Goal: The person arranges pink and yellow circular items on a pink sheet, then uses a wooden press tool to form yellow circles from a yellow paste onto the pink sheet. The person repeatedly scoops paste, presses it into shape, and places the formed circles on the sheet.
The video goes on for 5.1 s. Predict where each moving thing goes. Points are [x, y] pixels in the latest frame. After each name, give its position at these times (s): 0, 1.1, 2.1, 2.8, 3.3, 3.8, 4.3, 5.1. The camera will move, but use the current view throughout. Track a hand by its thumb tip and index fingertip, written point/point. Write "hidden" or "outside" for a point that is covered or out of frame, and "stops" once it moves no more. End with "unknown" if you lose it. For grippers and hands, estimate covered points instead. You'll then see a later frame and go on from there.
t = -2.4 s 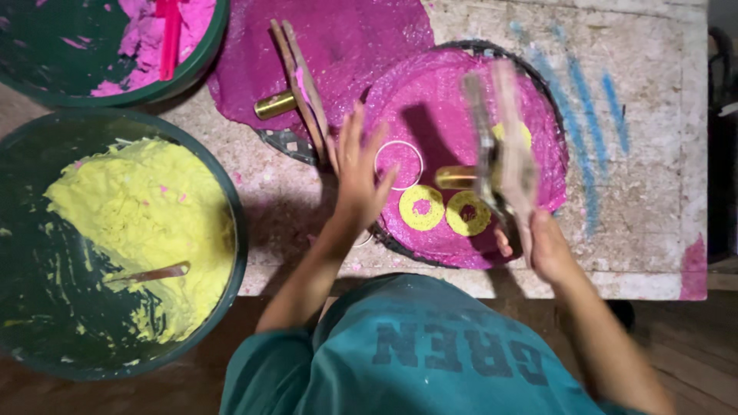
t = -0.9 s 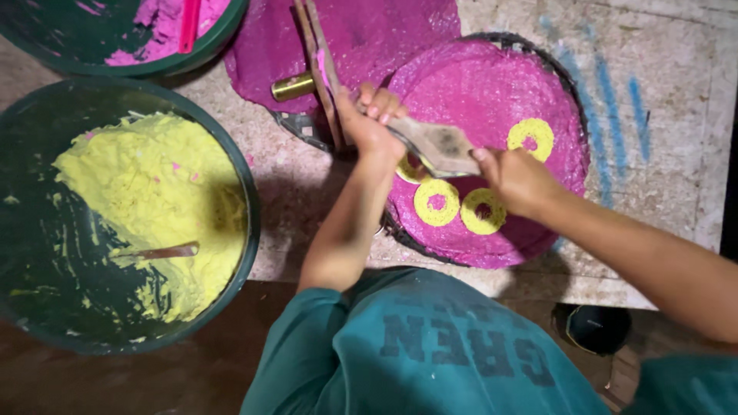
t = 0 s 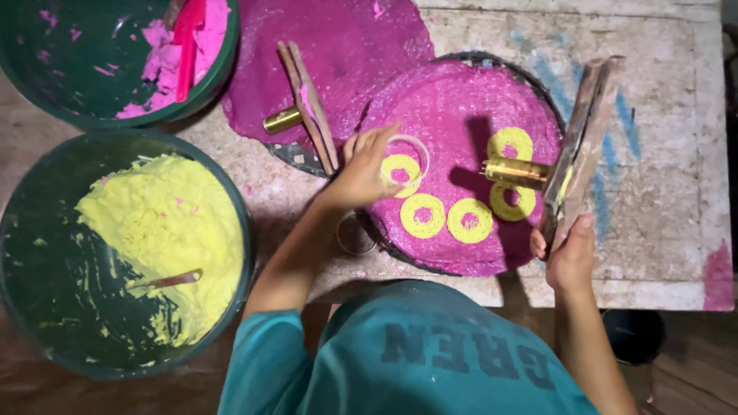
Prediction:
wooden press with brass nozzle and yellow paste: [571, 159] outside outside outside outside [40, 324] [10, 341] outside
thin white ring mold: [404, 161] [388, 125] stops
wooden-handled spatula with yellow paste: [167, 280] [167, 280] [113, 287] [132, 270] [150, 254] hidden hidden [62, 275]
left hand: [404, 192]/[397, 121] outside/[316, 393] outside outside [8, 345]/outside [81, 322]/[36, 295] [54, 333]/outside outside
right hand: [594, 215]/[543, 219] outside/[372, 412] [102, 311]/[82, 303] [123, 316]/[107, 330] [112, 277]/[115, 271] [46, 344]/[25, 335] [70, 332]/[50, 324] [26, 324]/outside

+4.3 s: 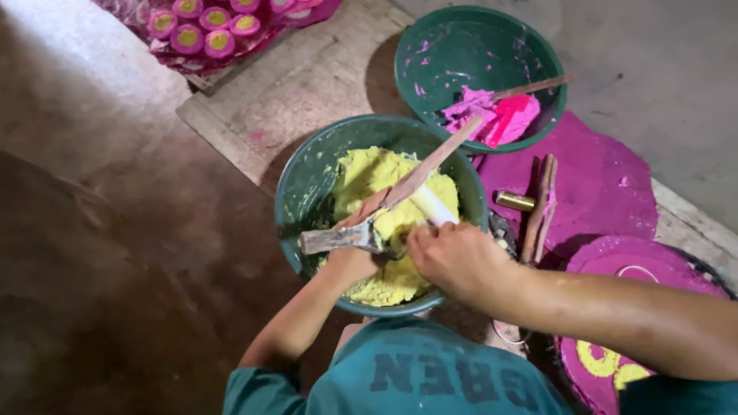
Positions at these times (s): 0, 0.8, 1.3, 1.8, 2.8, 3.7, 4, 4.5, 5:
wooden press with brass nozzle and yellow paste: [378, 219] [363, 202] [351, 202] [369, 208] [339, 170] [345, 208] [335, 186] [409, 225] [478, 291]
wooden-handled spatula with yellow paste: hidden [436, 205] [420, 217] [413, 213] [403, 208] [458, 143] [436, 157] hidden hidden
left hand: [400, 237]/[396, 188] [381, 206]/[352, 156] [380, 212]/[363, 167] [390, 229]/[383, 181] [368, 174]/[309, 136] [331, 249]/[341, 213] [331, 230]/[345, 196] [393, 268]/[425, 256] [468, 331]/[482, 305]
right hand: [443, 251]/[433, 235] [508, 241]/[482, 214] [472, 243]/[458, 227] [420, 232]/[418, 222] [414, 226]/[410, 205] [501, 154]/[484, 129] [461, 171]/[449, 153] [512, 216]/[505, 147] [549, 372]/[564, 358]

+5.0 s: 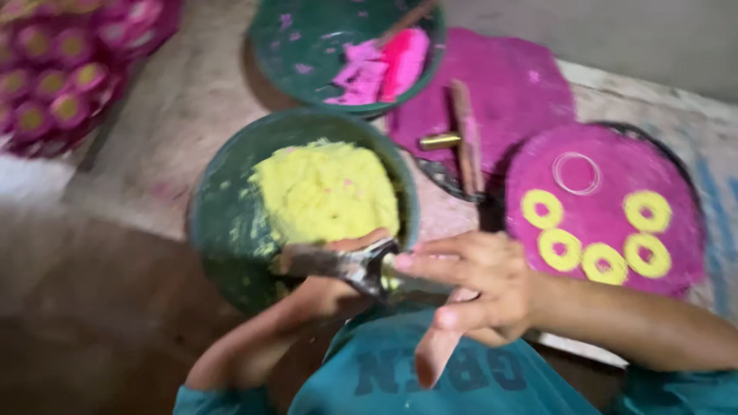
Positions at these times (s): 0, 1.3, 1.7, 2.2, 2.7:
wooden press with brass nozzle and yellow paste: [375, 271] outside [688, 248] [641, 239] [621, 206]
thin white ring mold: [575, 173] [575, 173] [575, 173] [577, 204] hidden
round tray covered with pink sheet: [604, 207] [586, 206] [608, 214] stops
left hand: [396, 305]/[400, 274] [511, 194]/[495, 184] [555, 235]/[562, 214] [591, 209]/[578, 180] [532, 131]/[558, 138]
right hand: [446, 317]/[438, 305] [725, 324]/[691, 292] [684, 322]/[669, 311] [710, 294]/[638, 285] [673, 224]/[649, 263]

